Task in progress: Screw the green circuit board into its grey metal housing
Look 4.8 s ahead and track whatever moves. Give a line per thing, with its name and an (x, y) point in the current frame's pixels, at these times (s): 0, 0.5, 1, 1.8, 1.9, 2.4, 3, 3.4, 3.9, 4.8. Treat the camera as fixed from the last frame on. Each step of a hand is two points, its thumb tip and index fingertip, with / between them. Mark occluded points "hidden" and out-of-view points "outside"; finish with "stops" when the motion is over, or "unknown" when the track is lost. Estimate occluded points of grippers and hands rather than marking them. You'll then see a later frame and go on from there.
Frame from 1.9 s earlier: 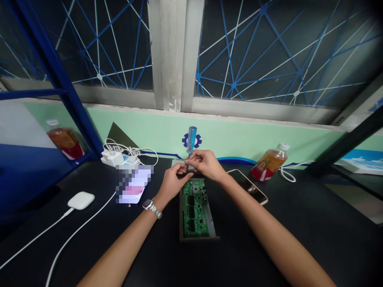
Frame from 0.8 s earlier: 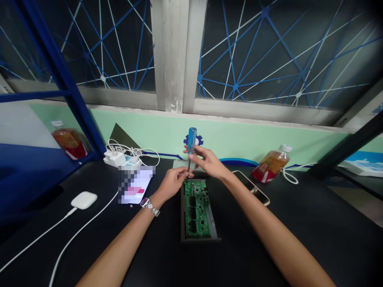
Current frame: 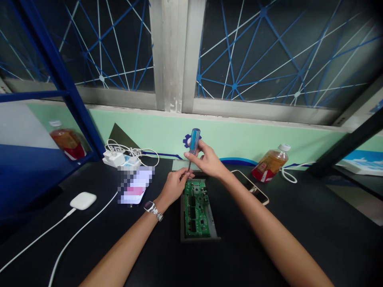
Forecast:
blue-handled screwdriver: (193, 150) (193, 150) (195, 149) (226, 166) (233, 193) (230, 214) (237, 235) stops
grey metal housing with green circuit board: (198, 210) (198, 210) (198, 210) (198, 210) (198, 210) (198, 210) (189, 201) (192, 190) (187, 192) (185, 194)
grey metal cover: (184, 167) (184, 167) (184, 167) (184, 167) (184, 167) (184, 167) (195, 156) (219, 171) (204, 187) (201, 191)
left hand: (191, 173)/(194, 173) (190, 173)/(195, 174) (184, 190)/(190, 170) (186, 186)/(184, 178) (187, 189)/(180, 188) (185, 194)/(180, 196) (181, 185)/(177, 187) (182, 175)/(179, 172) (185, 176)/(181, 170) (188, 178)/(184, 170)
right hand: (188, 155)/(191, 152) (191, 156)/(192, 157) (190, 155)/(196, 155) (217, 152)/(221, 161) (219, 171)/(228, 182) (211, 182)/(219, 183) (202, 164)/(202, 159) (228, 166)/(218, 171) (216, 180)/(211, 188) (210, 183)/(205, 190)

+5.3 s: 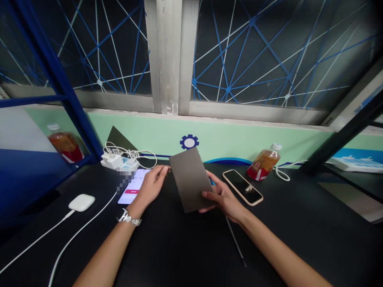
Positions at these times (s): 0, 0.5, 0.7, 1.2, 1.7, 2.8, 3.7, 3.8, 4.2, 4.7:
blue-handled screwdriver: (228, 224) (228, 224) (228, 224) (228, 224) (228, 224) (233, 172) (234, 173) (233, 173) (231, 171) (220, 150)
left hand: (171, 171)/(172, 170) (161, 189)/(162, 189) (160, 189)/(162, 190) (158, 190)/(162, 190) (174, 180)/(179, 180) (188, 190)/(195, 183) (189, 192)/(198, 185) (189, 192)/(198, 185) (191, 193)/(200, 188) (204, 186)/(208, 184)
right hand: (204, 194)/(202, 170) (210, 195)/(197, 177) (210, 197)/(195, 180) (209, 196)/(194, 180) (206, 196)/(193, 183) (228, 170)/(234, 170) (230, 170)/(233, 171) (229, 171)/(233, 171) (226, 171)/(228, 168) (214, 160)/(215, 163)

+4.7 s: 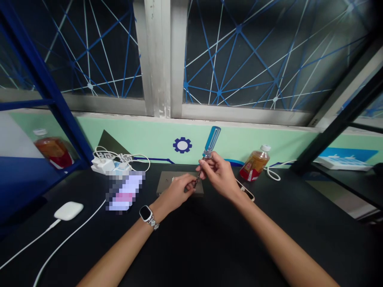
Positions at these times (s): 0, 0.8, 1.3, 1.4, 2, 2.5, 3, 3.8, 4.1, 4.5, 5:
blue-handled screwdriver: (207, 153) (199, 156) (199, 156) (199, 156) (197, 157) (196, 157) (194, 157) (198, 157) (199, 158) (203, 158) (230, 164)
left hand: (194, 189)/(198, 186) (194, 187)/(196, 191) (198, 184)/(196, 183) (198, 184)/(197, 184) (198, 185)/(194, 183) (198, 185)/(198, 179) (195, 185)/(197, 184) (194, 184)/(199, 182) (188, 194)/(194, 190) (188, 196)/(193, 193) (187, 196)/(194, 195)
right hand: (202, 163)/(203, 165) (195, 171)/(193, 171) (191, 173)/(197, 173) (191, 174)/(195, 172) (191, 174)/(197, 173) (194, 174)/(193, 173) (192, 175)/(189, 172) (193, 174)/(192, 177) (190, 172)/(200, 177) (195, 169)/(203, 179) (214, 161)/(222, 172)

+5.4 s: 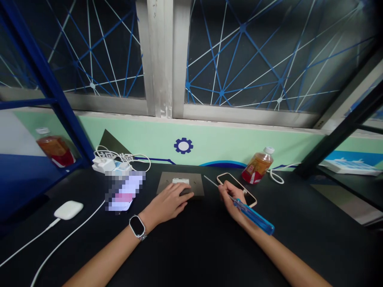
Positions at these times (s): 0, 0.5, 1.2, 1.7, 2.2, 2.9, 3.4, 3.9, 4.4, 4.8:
blue-handled screwdriver: (238, 204) (241, 204) (252, 196) (203, 139) (194, 151) (191, 151) stops
grey metal housing with green circuit board: (181, 185) (182, 181) (177, 195) (175, 198) (175, 204) stops
left hand: (185, 203)/(195, 196) (190, 194)/(190, 173) (179, 178)/(187, 172) (180, 181)/(188, 175) (179, 182)/(185, 177) (186, 175)/(192, 172) (189, 173)/(190, 174) (187, 175)/(191, 173) (190, 175)/(191, 179) (187, 175)/(190, 176)
right hand: (219, 187)/(225, 198) (221, 186)/(223, 197) (230, 179)/(221, 190) (190, 142)/(196, 155) (183, 153)/(188, 166) (181, 160)/(186, 163) (181, 163)/(185, 167) (185, 165)/(188, 164) (182, 167)/(181, 168) (184, 166)/(187, 168)

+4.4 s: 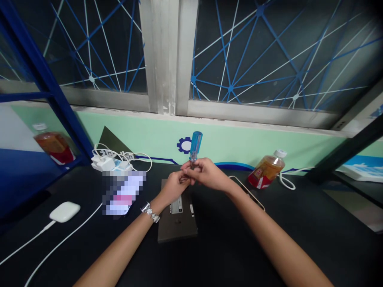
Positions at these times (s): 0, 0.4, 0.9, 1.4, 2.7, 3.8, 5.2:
left hand: (193, 180)/(195, 183) (190, 180)/(194, 180) (191, 179)/(188, 180) (191, 180)/(195, 178) (192, 181)/(193, 182) (191, 179)/(190, 179) (181, 180)/(184, 179)
right hand: (185, 171)/(184, 171) (187, 171)/(191, 172) (188, 171)/(184, 171) (189, 171)/(190, 173) (185, 171)/(188, 169) (186, 171)/(190, 168) (193, 164)/(192, 167)

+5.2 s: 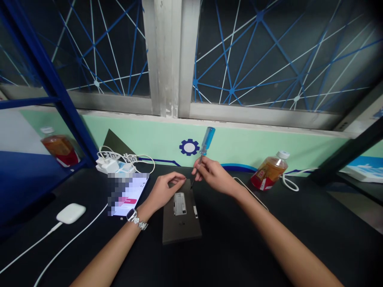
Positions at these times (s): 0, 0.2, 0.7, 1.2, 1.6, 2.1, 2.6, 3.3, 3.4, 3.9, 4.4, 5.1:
blue-handled screwdriver: (203, 151) (225, 157) (234, 185) (231, 190) (235, 186) (226, 188) (222, 206) stops
grey metal housing with green circuit board: (181, 211) (181, 211) (181, 211) (181, 211) (181, 211) (182, 211) (190, 209) (192, 187) (189, 198) (177, 211) (181, 205) (188, 219)
grey metal cover: hidden hidden hidden hidden hidden hidden hidden (195, 162) (190, 192) (194, 209) (205, 200) (180, 174)
left hand: (184, 182)/(187, 180) (182, 187)/(185, 186) (191, 198)/(192, 196) (189, 193)/(192, 193) (153, 191)/(155, 195) (181, 196)/(182, 179) (178, 191)/(176, 184) (173, 181)/(178, 178) (167, 178)/(174, 177) (181, 188)/(184, 192) (178, 185)/(178, 191) (176, 198)/(174, 193)
right hand: (197, 165)/(196, 169) (210, 167)/(212, 168) (218, 188)/(225, 187) (219, 189)/(224, 190) (221, 188)/(227, 188) (220, 187)/(221, 193) (218, 203)/(224, 210) (205, 203)/(208, 179) (209, 204)/(206, 187) (212, 197)/(209, 188) (217, 191)/(219, 200) (189, 181)/(189, 178)

